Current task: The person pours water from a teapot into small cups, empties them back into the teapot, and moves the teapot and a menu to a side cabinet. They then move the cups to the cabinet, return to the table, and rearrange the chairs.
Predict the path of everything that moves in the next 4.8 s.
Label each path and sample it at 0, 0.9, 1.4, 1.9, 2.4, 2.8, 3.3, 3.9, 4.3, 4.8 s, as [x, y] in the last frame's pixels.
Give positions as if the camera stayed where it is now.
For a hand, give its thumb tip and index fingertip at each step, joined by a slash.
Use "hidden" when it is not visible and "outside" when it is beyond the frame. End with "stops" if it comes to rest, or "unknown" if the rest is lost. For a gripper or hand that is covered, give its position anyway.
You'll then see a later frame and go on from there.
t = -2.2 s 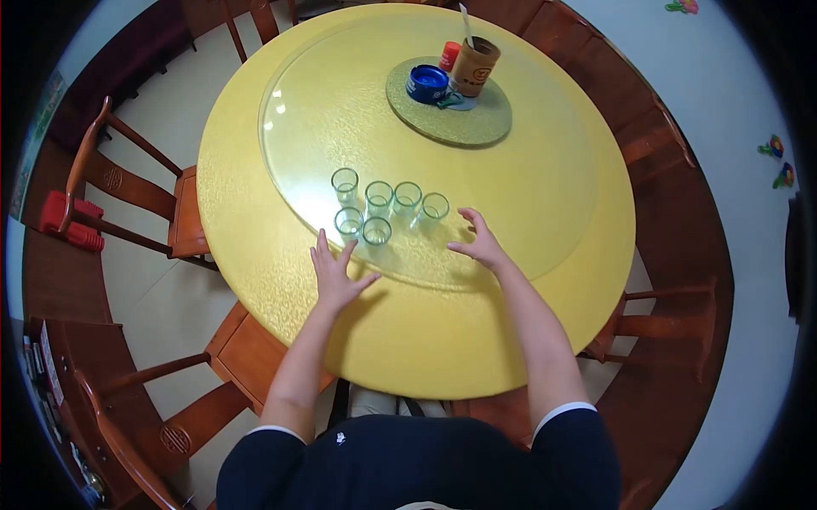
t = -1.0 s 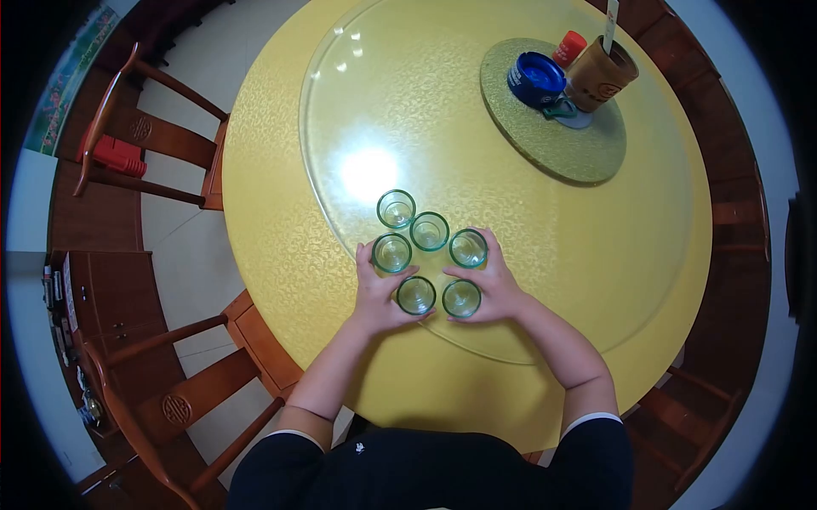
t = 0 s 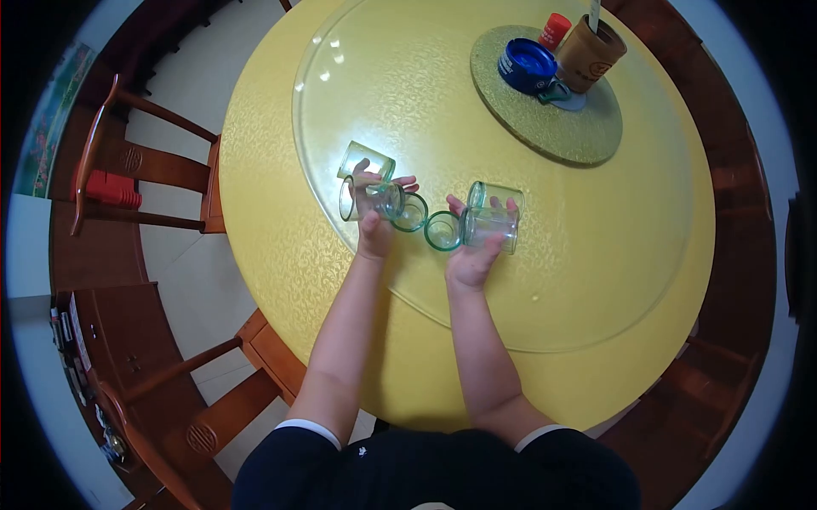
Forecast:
clear green glass cup: [408, 212] [333, 502] outside outside [108, 458] [94, 405] [98, 392] stops
clear green glass cup: [444, 231] [445, 467] hidden [130, 509] [93, 420] [91, 393] [97, 385] [91, 377] stops
clear green glass cup: [495, 201] outside hidden hidden [78, 412] [79, 386] [87, 380] [82, 368] [80, 366] [89, 380]
clear green glass cup: [490, 229] outside hidden hidden [79, 417] [79, 389] [87, 380] [83, 371] [82, 369] [90, 381]
clear green glass cup: [366, 164] outside hidden hidden [102, 467] [91, 418] [92, 403] [91, 405] stops
clear green glass cup: [370, 199] outside hidden outside [106, 470] [91, 416] [93, 400] [93, 403] stops
left hand: [374, 215]/[375, 170] outside unknown
right hand: [499, 237]/[509, 199] outside/[558, 497] unknown

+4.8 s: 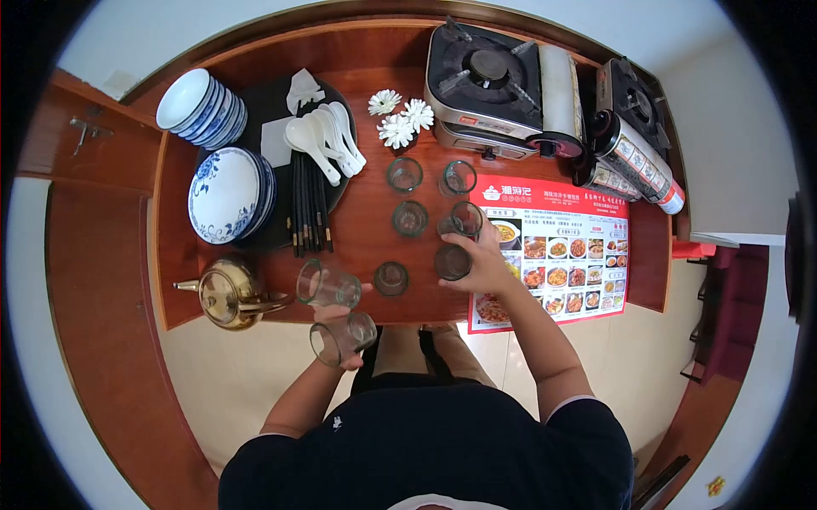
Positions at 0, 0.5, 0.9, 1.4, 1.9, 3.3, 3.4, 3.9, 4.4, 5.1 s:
clear green glass cup: [328, 286] [356, 308] [364, 289] [392, 305] [405, 310] hidden hidden hidden hidden hidden
clear green glass cup: [342, 337] [376, 347] [386, 327] [433, 321] [444, 308] hidden hidden hidden hidden hidden
red picture menu: [549, 252] [549, 252] [549, 252] [549, 251] [551, 255] hidden hidden [602, 326] stops
left hand: [360, 360]/[345, 305] [397, 365]/[376, 322] [404, 349]/[385, 305] [456, 321]/[423, 306] [468, 307]/[425, 301] outside outside outside outside outside
right hand: [446, 282]/[447, 238] [449, 289]/[449, 238] [446, 293]/[443, 245] [506, 320]/[512, 297] [574, 334]/[575, 322] [313, 505]/[312, 504] outside/[291, 509] outside outside outside

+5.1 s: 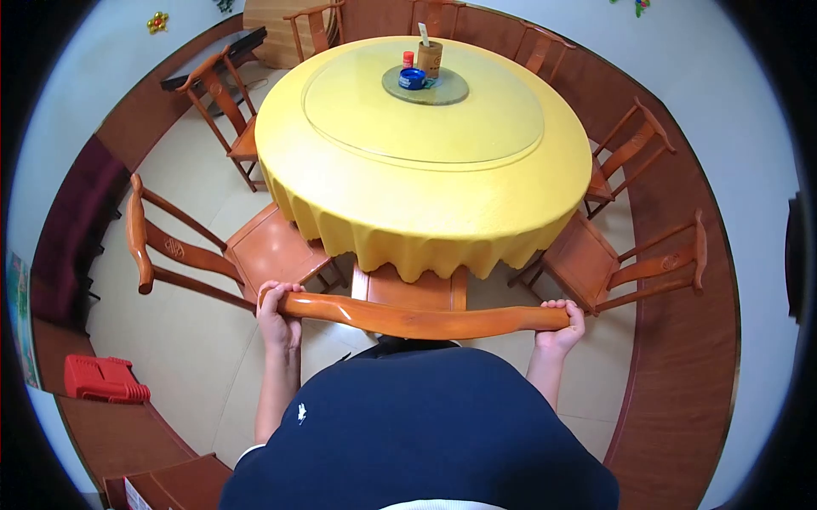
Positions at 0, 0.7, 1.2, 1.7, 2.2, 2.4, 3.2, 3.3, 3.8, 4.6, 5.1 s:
wooden chair: [411, 303] [409, 295] [397, 299] [352, 283] stops
wooden chair: [243, 255] [243, 255] [243, 255] [243, 255] [236, 257] [231, 249] [233, 241] [237, 236] [238, 227] [239, 216] [252, 215]
left hand: [279, 288]/[276, 285] [281, 278]/[278, 274] [242, 324]/[244, 315] [118, 376]/[123, 370] [96, 266]/[103, 260] [107, 239]/[115, 235] [142, 161]/[144, 164] [145, 158]/[147, 160] [154, 148]/[156, 150] [161, 141]/[167, 142] [141, 194]/[144, 198]
right hand: [572, 306]/[571, 306] [561, 287]/[560, 287] [565, 291]/[559, 289] [236, 341]/[242, 339] [147, 285]/[156, 262] [138, 275]/[152, 260] [160, 262]/[166, 259] [164, 256]/[170, 253] [182, 227]/[188, 223] [191, 222]/[200, 217] [196, 246]/[194, 250]

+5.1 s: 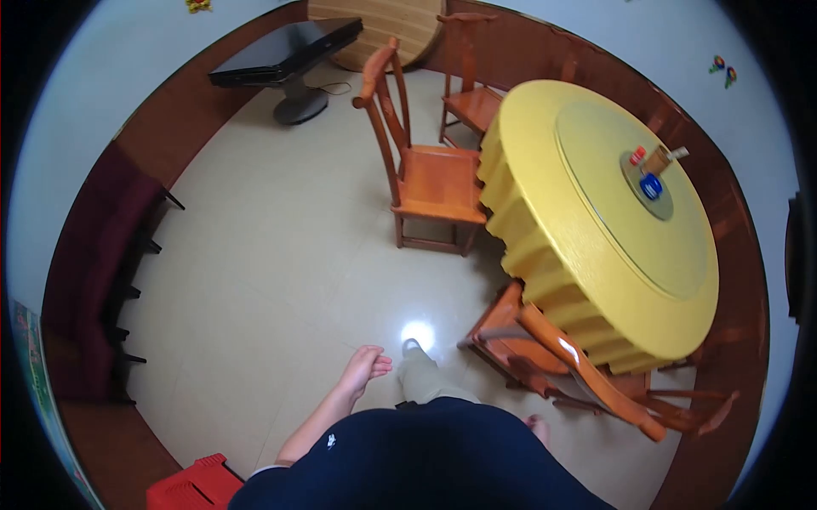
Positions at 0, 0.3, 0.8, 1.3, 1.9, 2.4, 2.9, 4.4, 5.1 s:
wooden chair: [421, 172] [421, 172] [421, 172] [418, 154] [425, 150] [446, 143] [464, 150] [457, 144] [457, 144]
wooden chair: [470, 87] [470, 87] [470, 87] [470, 87] [470, 87] [470, 87] [470, 87] [470, 87] [474, 60]
left hand: [378, 349]/[382, 352] [326, 258]/[332, 262] [247, 147]/[251, 150] [366, 35]/[369, 39] [410, 31]/[416, 37] [437, 26]/[438, 29] [459, 30]/[460, 34] [351, 25]/[353, 28] [405, 4]/[408, 7]
right hand: [531, 415]/[527, 420] [441, 306]/[440, 312] [357, 134]/[374, 124] [357, 87]/[379, 96] [384, 85]/[396, 91] [429, 79]/[434, 86] [464, 94]/[468, 101] [420, 100]/[419, 99] [438, 21]/[451, 23]

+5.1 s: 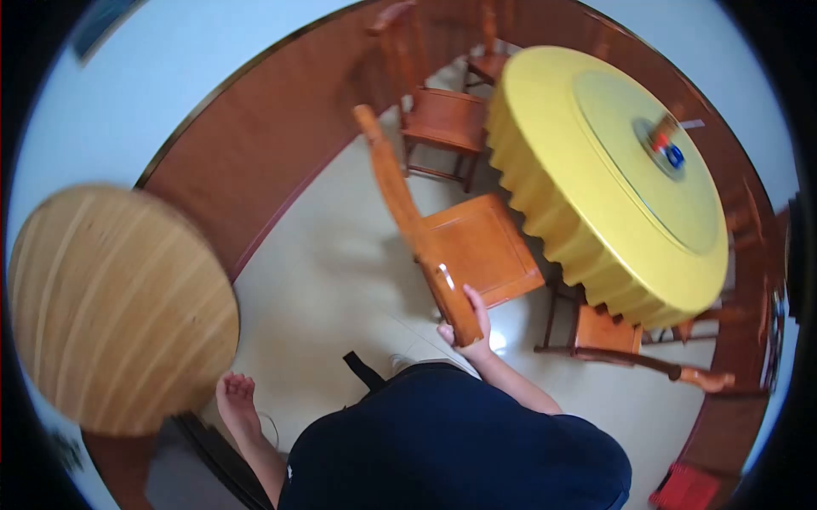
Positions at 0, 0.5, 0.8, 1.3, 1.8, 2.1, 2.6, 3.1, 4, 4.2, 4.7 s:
wooden chair: [460, 249] [482, 245] [495, 243] [515, 240] [520, 243] [518, 242] [509, 243] [504, 218] stops
wooden chair: [434, 108] [434, 108] [434, 108] [434, 108] [434, 108] [434, 108] [434, 108] [434, 108] [419, 53] [421, 43] [443, 42]
left hand: [219, 383]/[229, 374] [377, 96]/[396, 103] [435, 95]/[437, 100] [469, 99]/[471, 102] [478, 109]/[481, 112] [474, 113]/[476, 115] [450, 117]/[460, 123] [301, 125]/[309, 128] [362, 14]/[367, 16] outside outside
right hand: [437, 331]/[462, 289] [572, 281]/[565, 269] [615, 298]/[604, 283] [645, 270]/[632, 261] [642, 286]/[632, 273] [637, 290]/[626, 275] [625, 315]/[622, 297] [420, 200]/[419, 207] [374, 25]/[388, 18] [393, 8]/[404, 11] [423, 1]/[429, 5]

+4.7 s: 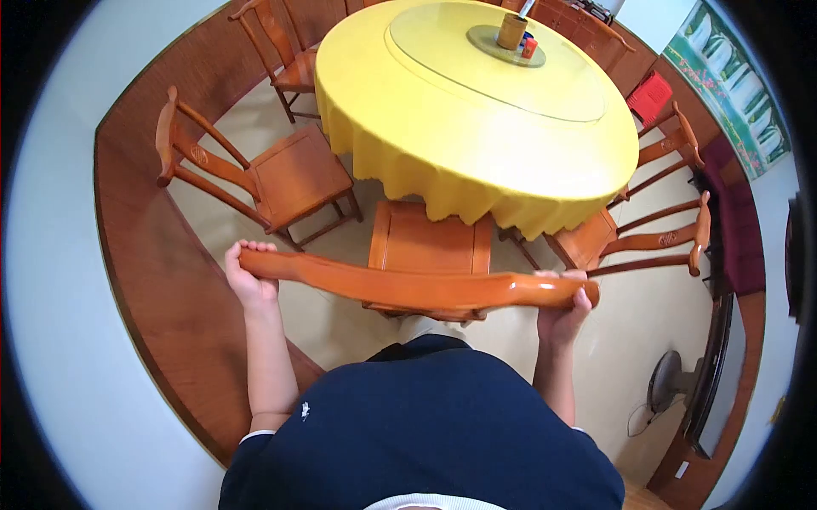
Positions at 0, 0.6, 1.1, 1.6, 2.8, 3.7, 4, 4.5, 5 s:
wooden chair: [428, 261] [426, 229] [421, 224] [419, 222] [355, 216] stops
wooden chair: [271, 176] [271, 176] [271, 176] [271, 176] [271, 176] [252, 149] [249, 154] [260, 155] [264, 155]
left hand: [235, 245]/[243, 245] [277, 159]/[283, 159] [280, 160]/[286, 158] [283, 163]/[289, 161] [150, 177]/[152, 175] [167, 83]/[177, 81] [177, 74]/[183, 75] [184, 77]/[189, 78] [188, 80]/[194, 80]
right hand: [584, 290]/[567, 278] [581, 247]/[567, 233] [564, 244]/[554, 231] [562, 245]/[552, 233] [195, 199]/[200, 167] [184, 137]/[202, 129] [184, 130]/[202, 127] [200, 134]/[216, 127] [208, 143]/[224, 134]

